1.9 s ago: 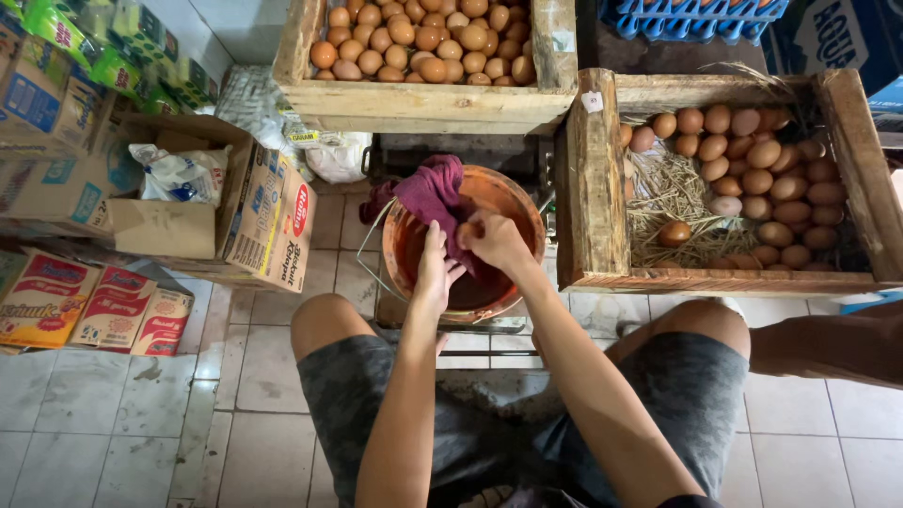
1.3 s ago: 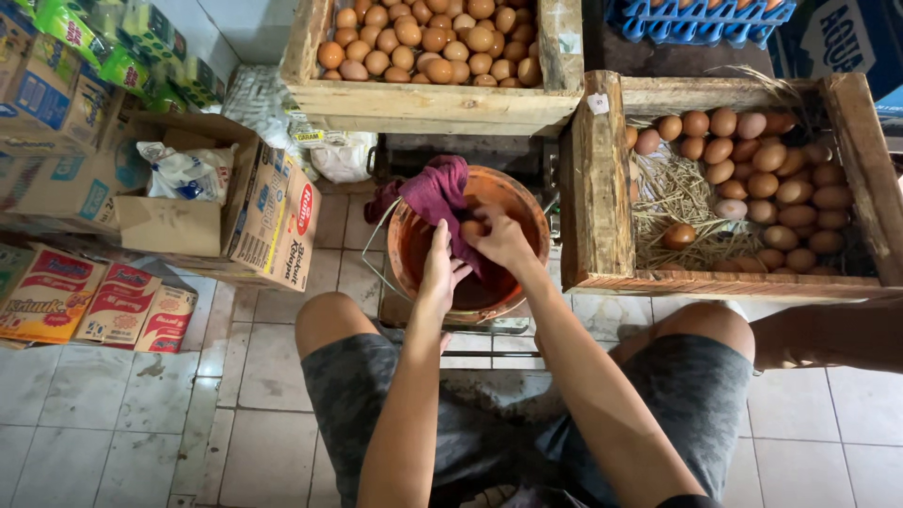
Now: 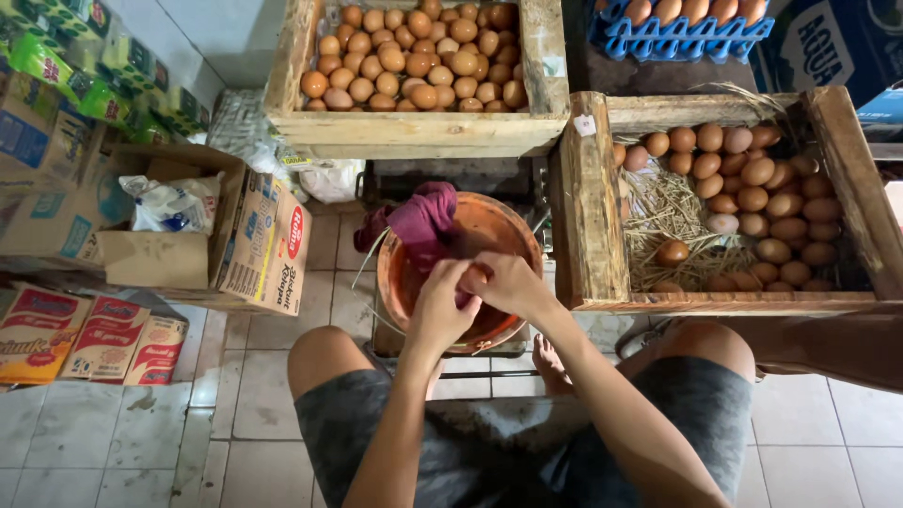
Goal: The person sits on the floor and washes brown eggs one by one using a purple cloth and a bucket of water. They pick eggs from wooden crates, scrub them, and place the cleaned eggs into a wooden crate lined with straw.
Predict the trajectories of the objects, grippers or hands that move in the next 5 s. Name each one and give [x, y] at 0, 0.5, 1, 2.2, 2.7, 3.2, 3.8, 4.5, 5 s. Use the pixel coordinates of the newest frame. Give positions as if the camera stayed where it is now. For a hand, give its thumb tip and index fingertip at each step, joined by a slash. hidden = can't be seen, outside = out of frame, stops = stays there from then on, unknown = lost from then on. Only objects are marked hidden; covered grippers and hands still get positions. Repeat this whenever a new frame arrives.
brown egg: [474, 278] [472, 290] [465, 220] [449, 19] [447, 12] outside hidden hidden hidden
left hand: [478, 301]/[474, 261] [482, 310]/[478, 277] [471, 241]/[468, 217] [446, 31]/[445, 17] [445, 25]/outside [430, 26]/[425, 24] [459, 188]/[450, 185] [475, 315]/[466, 268] [462, 301]/[460, 289]
right hand: [468, 278]/[469, 273] [471, 298]/[472, 283] [472, 238]/[463, 222] [461, 40]/[451, 21] [449, 32]/[450, 18] [477, 48]/[483, 40] [487, 183]/[491, 178] [485, 306]/[485, 292] [484, 315]/[486, 300]

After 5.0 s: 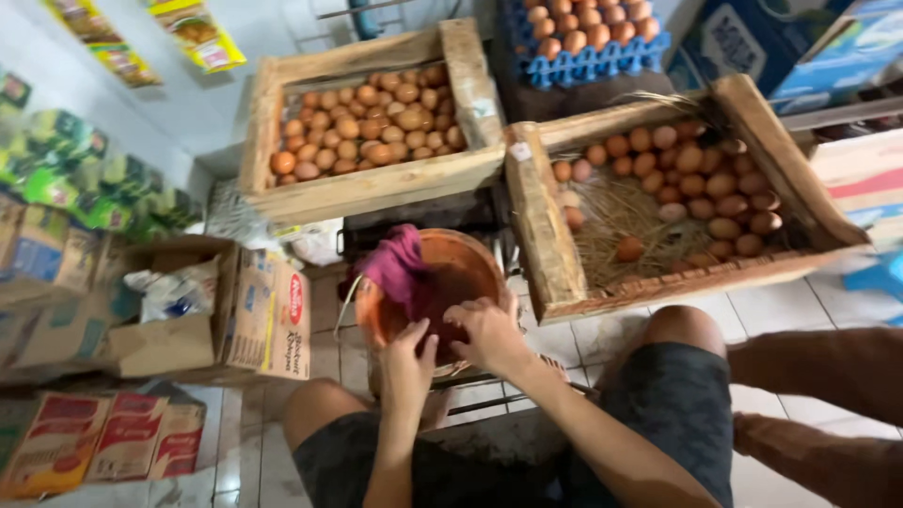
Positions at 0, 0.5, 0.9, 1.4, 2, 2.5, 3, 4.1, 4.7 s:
brown egg: hidden hidden hidden hidden hidden hidden [601, 206] [604, 216] [560, 232]
left hand: [433, 334]/[430, 323] [441, 346]/[433, 319] [462, 307]/[459, 310] [579, 209]/[578, 203] [575, 209]/[579, 205] [584, 234]/[590, 196] [598, 226]/[607, 199] [573, 213]/[578, 212] [538, 249]/[545, 218]
right hand: [455, 343]/[453, 328] [455, 346]/[451, 331] [487, 305]/[480, 289] [587, 214]/[588, 206] [558, 216]/[560, 204] [575, 217]/[576, 205] [597, 210]/[597, 201] [590, 225]/[603, 208] [561, 240]/[559, 214]

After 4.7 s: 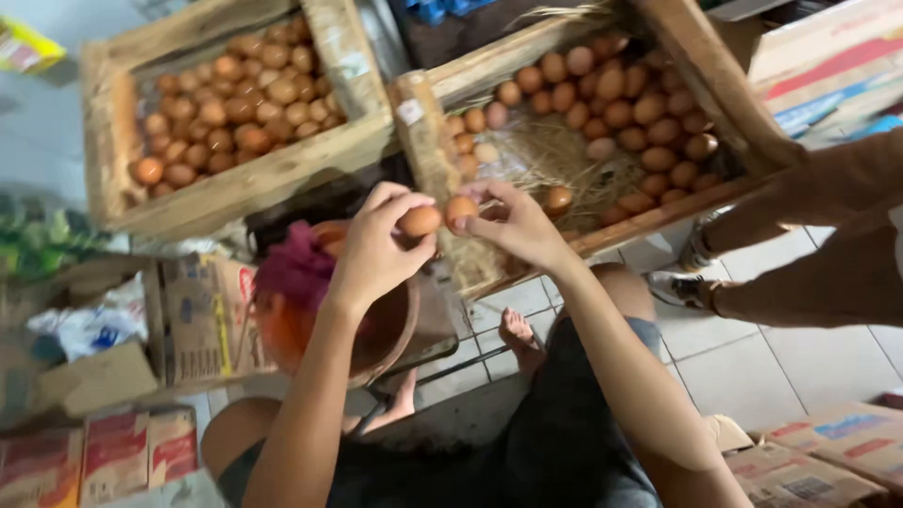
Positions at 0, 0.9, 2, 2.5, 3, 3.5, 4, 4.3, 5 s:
brown egg: [461, 213] [374, 293] [347, 293] [360, 289] [360, 282] [361, 278] [363, 285] [361, 291] [351, 293]
left hand: [432, 241]/[433, 204] [351, 329]/[348, 326] [345, 301]/[325, 302] [347, 298]/[350, 290] [313, 289]/[338, 292] [307, 287]/[339, 294] [301, 286]/[337, 292] [292, 284]/[330, 291] [289, 283]/[332, 289]
right hand: [461, 224]/[459, 190] [377, 301]/[372, 285] [341, 305]/[343, 279] [357, 303]/[353, 282] [356, 294]/[355, 273] [356, 288]/[355, 263] [356, 296]/[358, 275] [361, 302]/[362, 280] [345, 307]/[342, 283]

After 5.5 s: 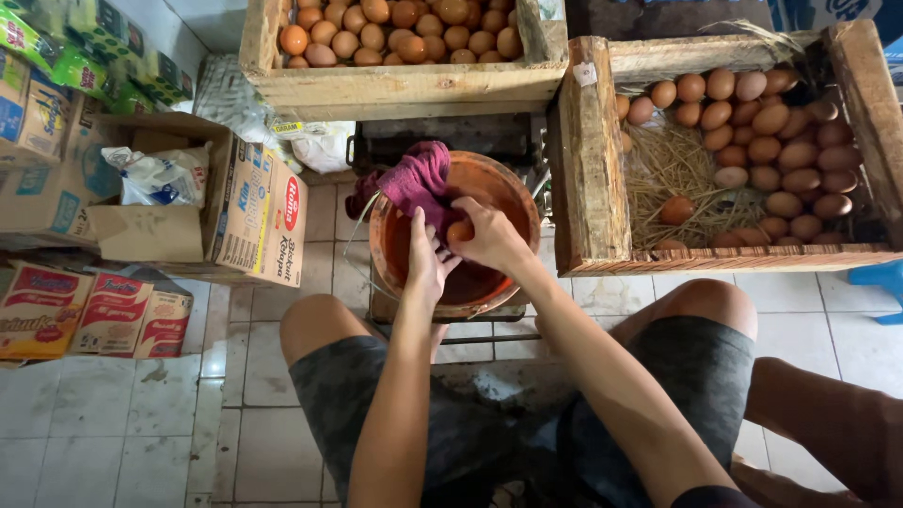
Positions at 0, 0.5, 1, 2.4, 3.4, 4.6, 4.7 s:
left hand: [417, 201]/[432, 223] [416, 202]/[434, 221] [417, 202]/[432, 223] [418, 204]/[434, 226] [420, 200]/[434, 221] [422, 201]/[437, 223] [448, 206]/[452, 224]
right hand: [447, 246]/[453, 207] [459, 232]/[461, 215] [455, 231]/[453, 211] [464, 232]/[465, 217] [454, 240]/[456, 218] [452, 241]/[458, 215] [460, 235]/[474, 208]

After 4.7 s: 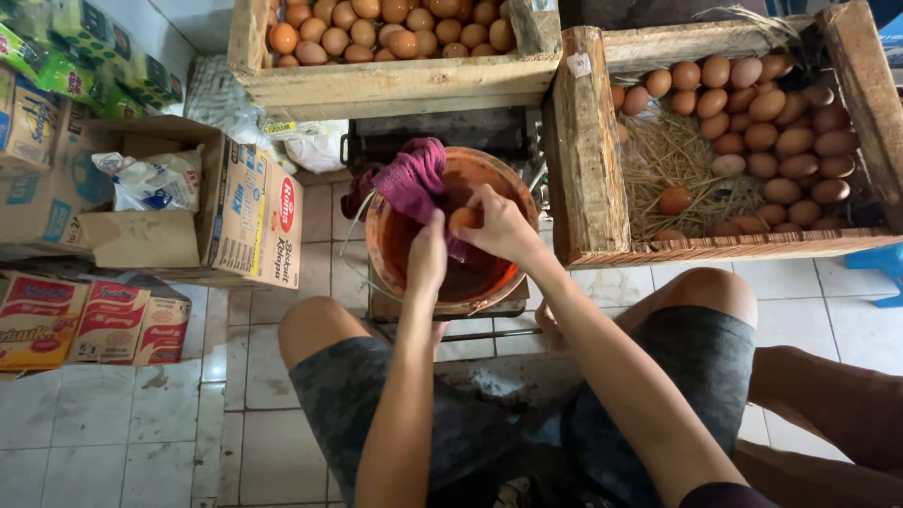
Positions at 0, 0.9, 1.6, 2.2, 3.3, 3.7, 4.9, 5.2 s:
brown egg: [463, 220] [444, 233] [477, 218] [468, 220] [478, 227] [478, 233] [408, 109] [362, 20]
left hand: [444, 204]/[448, 221] [457, 251]/[452, 215] [445, 258]/[441, 252] [463, 237]/[462, 210] [447, 249]/[442, 246] [454, 250]/[448, 239] [413, 124]/[394, 95] [372, 36]/[357, 17]
right hand: [456, 233]/[470, 205] [463, 236]/[462, 205] [475, 236]/[482, 209] [469, 238]/[472, 203] [478, 245]/[486, 216] [481, 251]/[484, 219] [415, 130]/[402, 92] [377, 42]/outside

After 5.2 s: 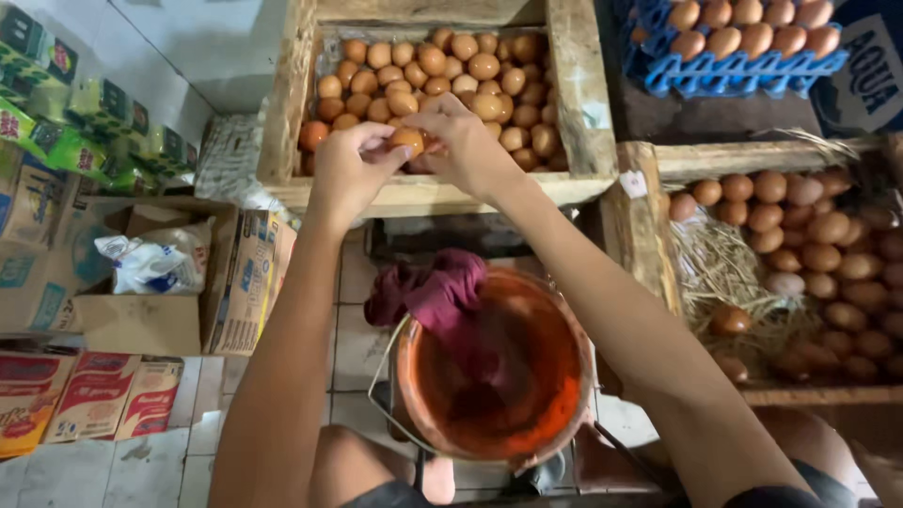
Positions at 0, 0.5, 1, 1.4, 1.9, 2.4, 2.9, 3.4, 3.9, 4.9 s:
brown egg: hidden hidden hidden hidden hidden hidden hidden hidden [491, 368] [490, 349]
left hand: [414, 153]/[398, 131] [405, 143]/[395, 133] [405, 141]/[392, 133] [405, 138]/[394, 136] [458, 287]/[453, 261] [465, 369]/[465, 364] [458, 362]/[459, 346] [467, 377]/[468, 354] [499, 387]/[486, 353] [469, 341]/[455, 329]
right hand: [421, 162]/[401, 123] [415, 149]/[409, 129] [417, 155]/[409, 128] [459, 134]/[468, 122] [535, 263]/[531, 226] [499, 391]/[496, 377] [517, 399]/[512, 387] [532, 400]/[528, 388] [490, 379]/[493, 352] [484, 362]/[485, 330]

